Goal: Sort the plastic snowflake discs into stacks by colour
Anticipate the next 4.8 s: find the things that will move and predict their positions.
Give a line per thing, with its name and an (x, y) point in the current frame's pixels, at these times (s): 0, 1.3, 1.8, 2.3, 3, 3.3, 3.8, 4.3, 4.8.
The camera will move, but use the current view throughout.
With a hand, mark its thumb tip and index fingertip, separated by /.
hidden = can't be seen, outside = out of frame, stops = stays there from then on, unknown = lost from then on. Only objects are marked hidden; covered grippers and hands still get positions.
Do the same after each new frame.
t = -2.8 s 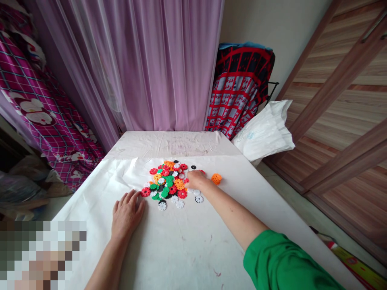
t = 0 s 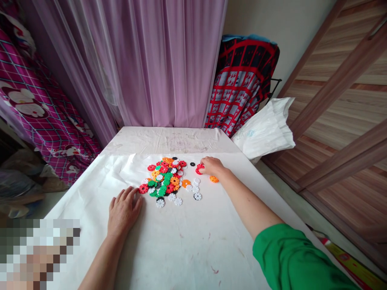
stack of orange discs: (214, 179) (214, 179) (214, 179) (214, 179) (221, 169) (228, 161) (225, 154) (225, 157) (222, 160)
orange snowflake disc: (186, 184) (184, 185) (215, 168) hidden hidden hidden hidden hidden hidden
right hand: (201, 170)/(201, 165) (187, 183)/(186, 182) (219, 168)/(218, 169) (216, 173)/(219, 168) (217, 174)/(224, 162) (224, 165)/(232, 155) (222, 159)/(230, 150) (222, 162)/(230, 153) (219, 166)/(226, 156)

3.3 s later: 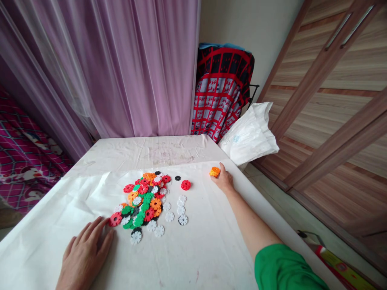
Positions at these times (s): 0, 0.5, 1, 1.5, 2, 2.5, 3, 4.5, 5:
stack of orange discs: (215, 172) (213, 165) (212, 168) (209, 172) (210, 172) (211, 173) (213, 175) (210, 180) (210, 180)
right hand: (212, 176)/(220, 164) (210, 169)/(218, 158) (210, 172)/(218, 162) (207, 177)/(214, 165) (208, 176)/(216, 165) (209, 176)/(217, 165) (212, 178)/(219, 168) (196, 197)/(193, 195) (168, 183)/(166, 177)

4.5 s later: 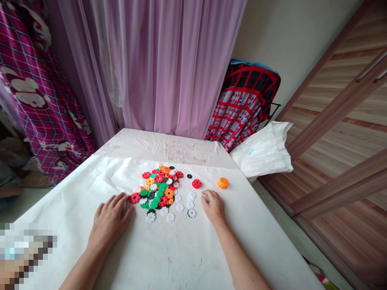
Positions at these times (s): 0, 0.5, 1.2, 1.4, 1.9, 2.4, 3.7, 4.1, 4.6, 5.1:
red snowflake disc: (180, 175) (179, 174) (199, 178) (198, 180) hidden hidden hidden hidden hidden hidden
red snowflake disc: hidden hidden hidden hidden hidden (172, 176) (200, 180) hidden hidden hidden
right hand: (205, 196)/(202, 194) (180, 178)/(179, 172) (199, 183)/(197, 174) (199, 185)/(197, 177) (196, 187)/(193, 179) (178, 177)/(167, 172) (200, 177)/(197, 177) (198, 179)/(197, 177) (179, 181)/(176, 174) (152, 213)/(152, 202)

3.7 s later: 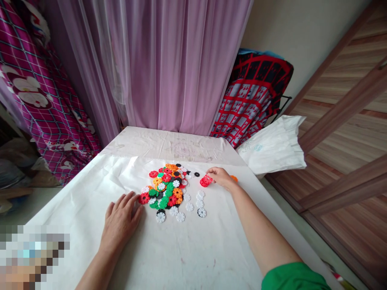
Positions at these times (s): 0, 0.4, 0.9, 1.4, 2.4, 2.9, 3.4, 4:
red snowflake disc: hidden hidden hidden hidden (191, 187) (210, 177) (206, 179) hidden
right hand: (209, 175)/(205, 175) (206, 177)/(204, 175) (187, 179)/(184, 172) (162, 213)/(161, 202) (189, 190)/(189, 185) (209, 179)/(210, 175) (206, 180)/(203, 177) (179, 187)/(181, 180)

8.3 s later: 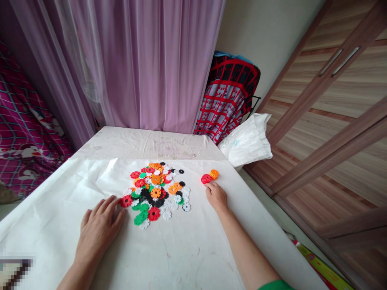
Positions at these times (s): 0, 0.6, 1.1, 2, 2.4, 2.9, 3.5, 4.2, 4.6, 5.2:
left hand: (121, 207)/(121, 200) (121, 208)/(121, 200) (120, 208)/(120, 200) (121, 208)/(122, 200) (121, 208)/(120, 200) (121, 208)/(121, 200) (125, 207)/(122, 198) (147, 216)/(148, 203) (154, 230)/(154, 211) (168, 225)/(164, 205)
right hand: (209, 188)/(204, 185) (208, 182)/(204, 184) (209, 184)/(205, 183) (212, 179)/(209, 176) (210, 179)/(202, 173) (210, 179)/(203, 177) (183, 212)/(182, 198) (175, 224)/(168, 223) (179, 220)/(173, 216) (190, 213)/(183, 210)

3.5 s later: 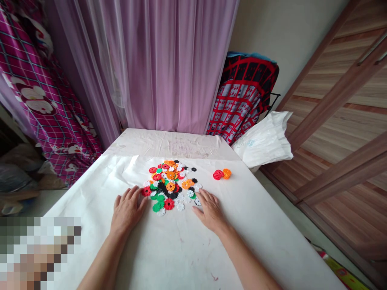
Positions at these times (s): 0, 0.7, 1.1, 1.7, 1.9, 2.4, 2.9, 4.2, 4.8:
white snowflake disc: hidden hidden hidden hidden hidden hidden (195, 181) (202, 190) (203, 189)
left hand: (145, 196)/(142, 189) (164, 206)/(165, 194) (169, 218)/(169, 203) (182, 216)/(178, 198) (182, 206)/(175, 192) (172, 202)/(163, 187) (145, 192)/(141, 184) (146, 198)/(145, 190) (146, 199)/(146, 191)
right hand: (195, 206)/(194, 194) (188, 216)/(181, 214) (192, 212)/(186, 208) (202, 207)/(195, 204) (198, 201)/(200, 192) (191, 190)/(186, 182) (195, 183)/(195, 180) (203, 192)/(203, 186) (181, 201)/(181, 197)

